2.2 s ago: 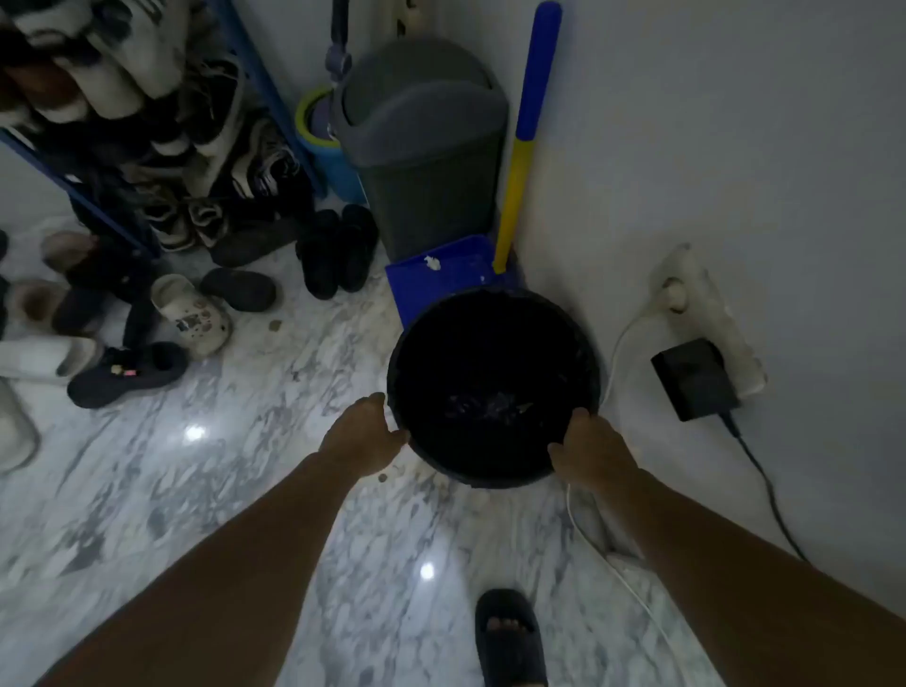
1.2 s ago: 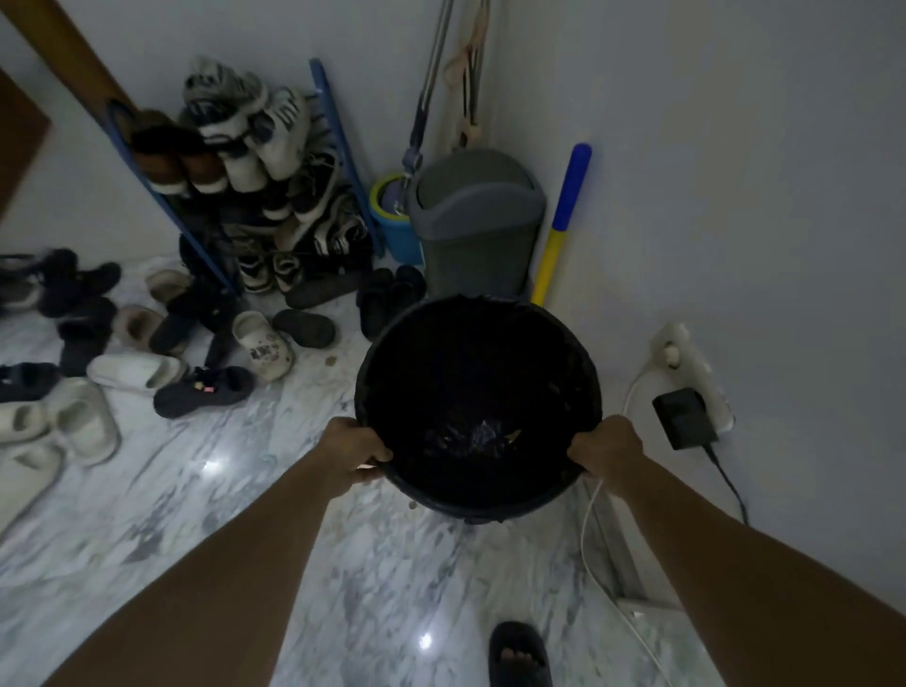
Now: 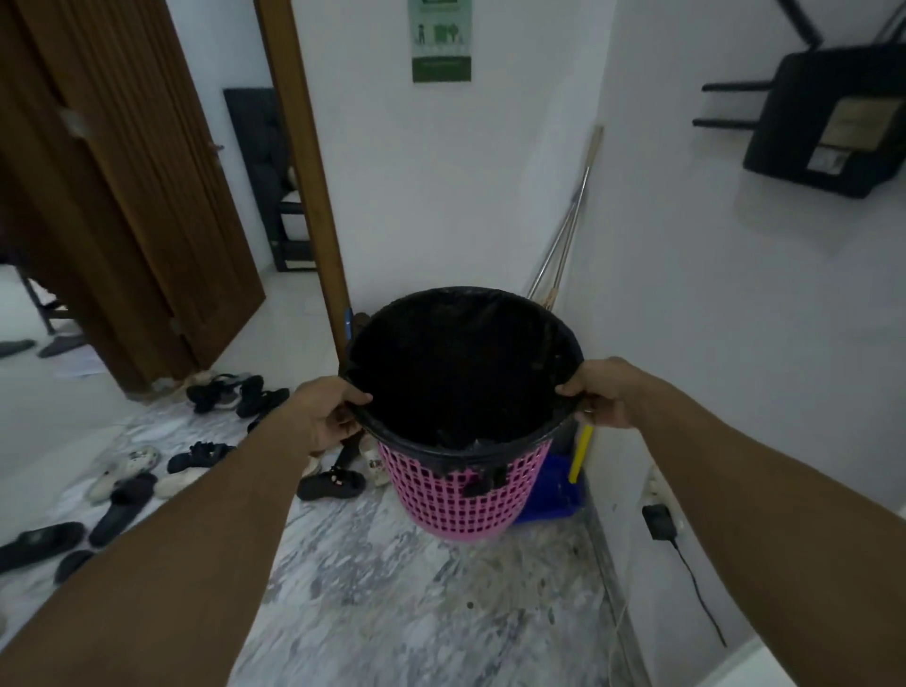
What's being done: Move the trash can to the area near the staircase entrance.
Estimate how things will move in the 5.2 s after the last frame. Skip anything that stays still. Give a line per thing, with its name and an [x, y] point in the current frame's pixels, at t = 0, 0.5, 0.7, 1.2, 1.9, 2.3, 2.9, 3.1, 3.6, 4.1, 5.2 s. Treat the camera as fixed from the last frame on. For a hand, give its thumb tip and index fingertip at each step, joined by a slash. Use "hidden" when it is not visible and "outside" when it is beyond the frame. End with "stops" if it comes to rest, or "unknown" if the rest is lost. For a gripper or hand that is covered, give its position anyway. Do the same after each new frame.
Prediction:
pink trash can with black liner: [463, 411] [359, 457] [245, 517] outside hidden hidden hidden hidden hidden hidden hidden
left hand: [370, 408]/[370, 393] [199, 469]/[205, 438] outside/[3, 548] unknown
right hand: [562, 400]/[564, 389] [470, 376]/[470, 370] [362, 394]/[368, 392] outside unknown

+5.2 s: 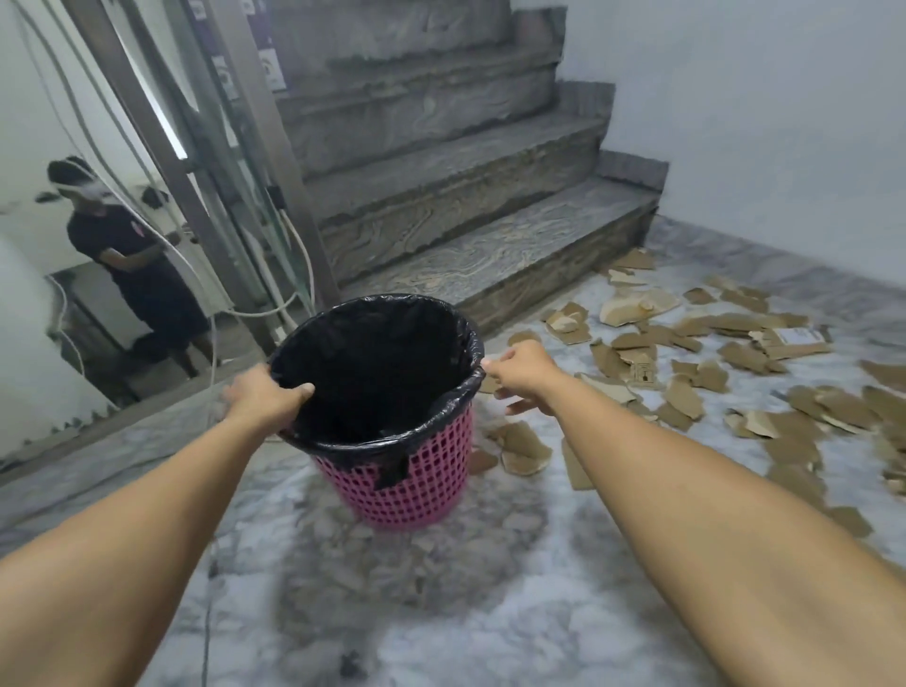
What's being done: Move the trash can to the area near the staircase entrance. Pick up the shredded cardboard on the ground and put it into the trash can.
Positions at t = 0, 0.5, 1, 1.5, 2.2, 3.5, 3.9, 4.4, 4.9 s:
small bunch of cardboard scraps: hidden [686, 551] [686, 551] [700, 539] [697, 520] [715, 537] [748, 555] [692, 465] [494, 337]
large bunch of cardboard scraps: hidden outside outside outside [873, 635] [804, 600] [824, 619] [855, 528] [671, 333]
left hand: [319, 380]/[286, 383] [560, 424]/[539, 418] [744, 543]/[713, 515] [716, 597]/[697, 536] [701, 507]/[672, 471] [755, 538]/[700, 492] [760, 551]/[748, 539] [702, 469]/[687, 444] [492, 328]/[476, 303]
right hand: [481, 361]/[493, 373] [718, 435]/[725, 442] outside outside [882, 623]/outside [804, 590]/[826, 577] [832, 599]/[847, 576] [855, 515]/[877, 488] [663, 331]/[676, 301]

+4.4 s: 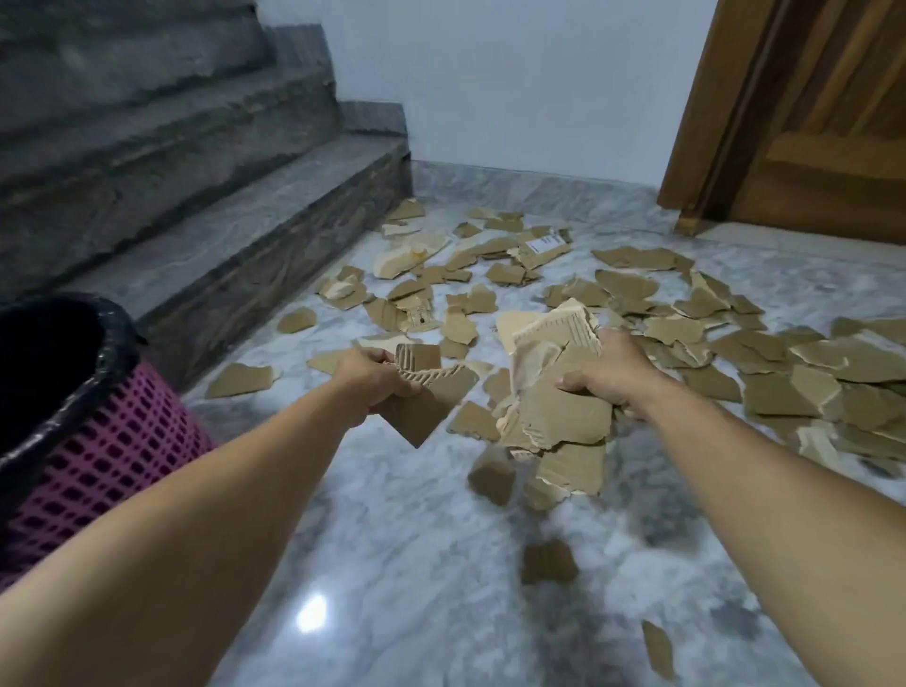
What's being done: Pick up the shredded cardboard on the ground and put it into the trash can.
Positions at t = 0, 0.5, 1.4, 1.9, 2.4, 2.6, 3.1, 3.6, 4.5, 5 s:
small bunch of cardboard scraps: [422, 390] outside outside hidden hidden hidden hidden hidden hidden hidden
large bunch of cardboard scraps: [558, 394] [222, 233] [51, 446] stops
handful of curved cardboard scraps: [296, 440] [296, 440] [296, 440] [296, 440] [296, 440] [304, 444] [310, 435] [333, 371] [371, 342] [365, 355]
handful of pointed cardboard scraps: hidden hidden hidden [471, 420] [471, 420] [464, 417] [448, 400] [409, 381] [447, 356] [453, 356]
left hand: [423, 390]/[405, 370] outside outside [191, 339]/[182, 339] [318, 435]/[308, 426] [315, 441]/[294, 418] [305, 444]/[281, 414] [321, 368]/[325, 359] [360, 336]/[347, 326] [357, 347]/[347, 347]
right hand: [552, 382]/[568, 350] [207, 231]/[243, 194] [51, 315]/[41, 299] [404, 317]/[406, 311] [472, 438]/[477, 413] [459, 428]/[466, 411] [433, 395]/[444, 396] [394, 373]/[416, 360] [430, 347]/[445, 330] [436, 341]/[451, 333]

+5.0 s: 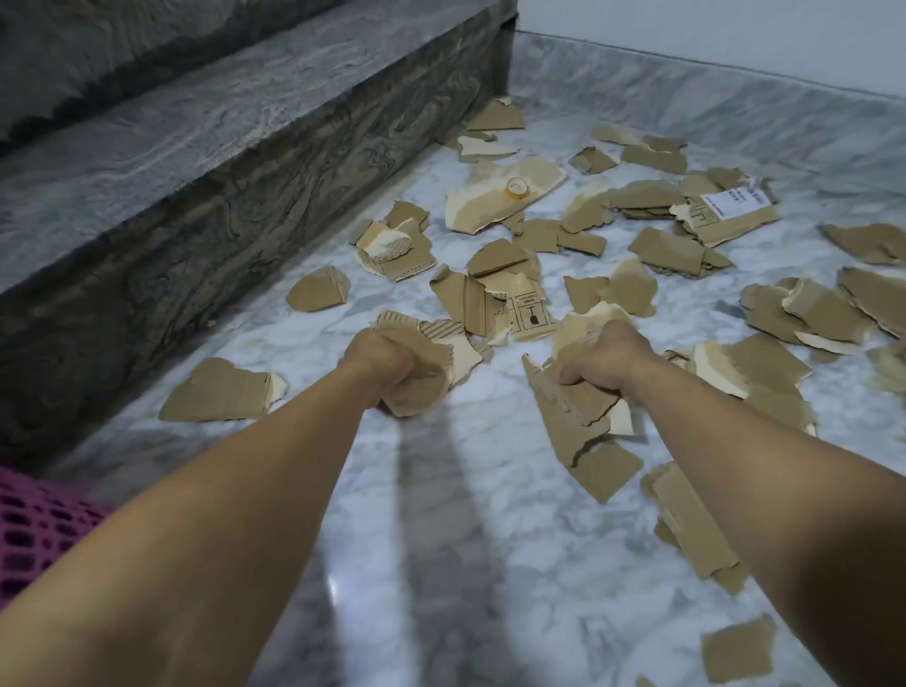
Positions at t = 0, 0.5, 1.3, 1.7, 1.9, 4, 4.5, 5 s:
handful of curved cardboard scraps: [422, 364] [431, 407] hidden outside hidden hidden hidden hidden
handful of pointed cardboard scraps: [580, 404] [545, 440] hidden hidden hidden hidden hidden hidden
few flat cardboard scraps: [221, 391] [221, 391] [221, 391] [221, 391] [221, 391] [262, 375] [298, 340] [366, 339]
stack of cardboard scraps: [495, 302] [495, 302] hidden hidden hidden [488, 304] [468, 353] [472, 364]
left hand: [413, 360]/[395, 351] [409, 411]/[396, 387] unknown
right hand: [557, 376]/[582, 361] [508, 410]/[534, 369] unknown

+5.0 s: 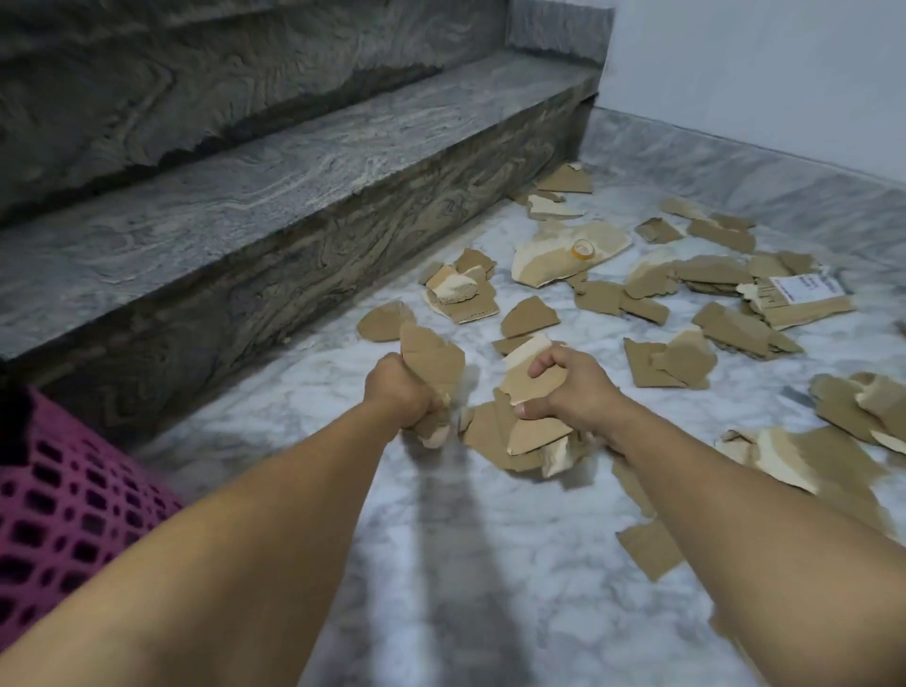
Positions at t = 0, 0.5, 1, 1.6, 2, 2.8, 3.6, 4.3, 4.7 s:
pink trash can with black liner: [64, 496] [64, 496] [64, 496] outside [212, 356] outside stops
few flat cardboard scraps: [432, 375] [150, 73] outside hidden hidden hidden hidden hidden hidden
stack of cardboard scraps: [527, 414] [373, 151] outside outside outside hidden hidden hidden hidden
left hand: [448, 402]/[427, 380] [140, 157]/[124, 108] unknown
right hand: [514, 415]/[533, 380] [320, 140]/[363, 37] unknown

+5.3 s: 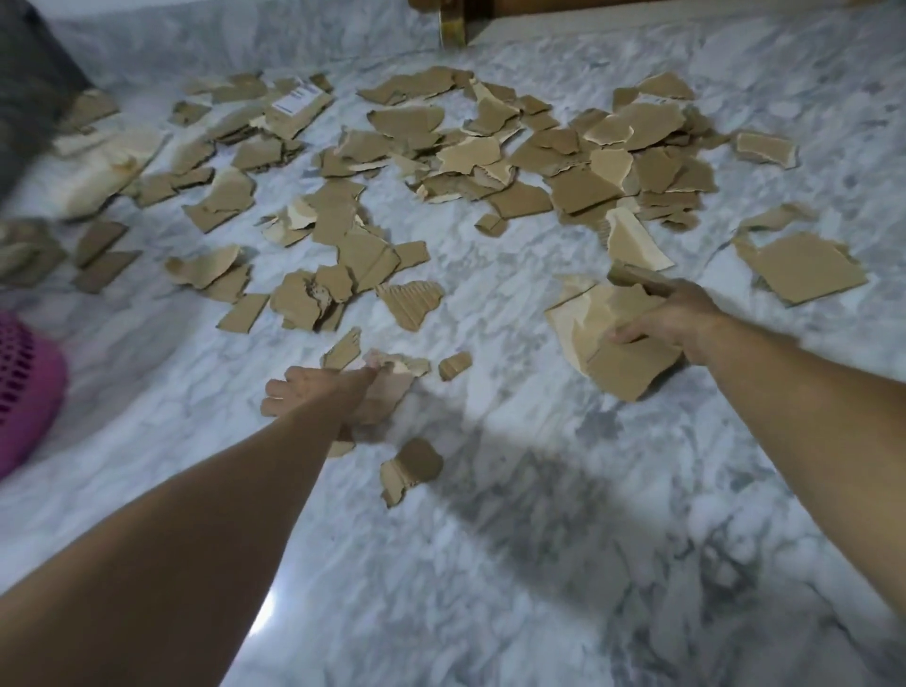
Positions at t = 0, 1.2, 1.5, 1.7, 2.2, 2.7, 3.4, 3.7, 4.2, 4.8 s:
bunch of broad cardboard scraps: [616, 333] [506, 346] [504, 347] [504, 347] [505, 350] [498, 349] outside outside outside hidden
handful of small cardboard scraps: [379, 390] [385, 375] [392, 374] [397, 372] [405, 317] [414, 317] outside hidden outside hidden
left hand: [377, 362]/[303, 386] [382, 379]/[354, 346] [385, 382]/[384, 319] [396, 387]/[398, 323] [393, 317]/[397, 297] [405, 310]/[399, 271] unknown
right hand: [600, 339]/[625, 295] [499, 347]/[528, 307] [497, 347]/[528, 306] [498, 350]/[530, 306] [499, 351]/[526, 307] [494, 349]/[522, 304] outside/[7, 48] outside outside outside

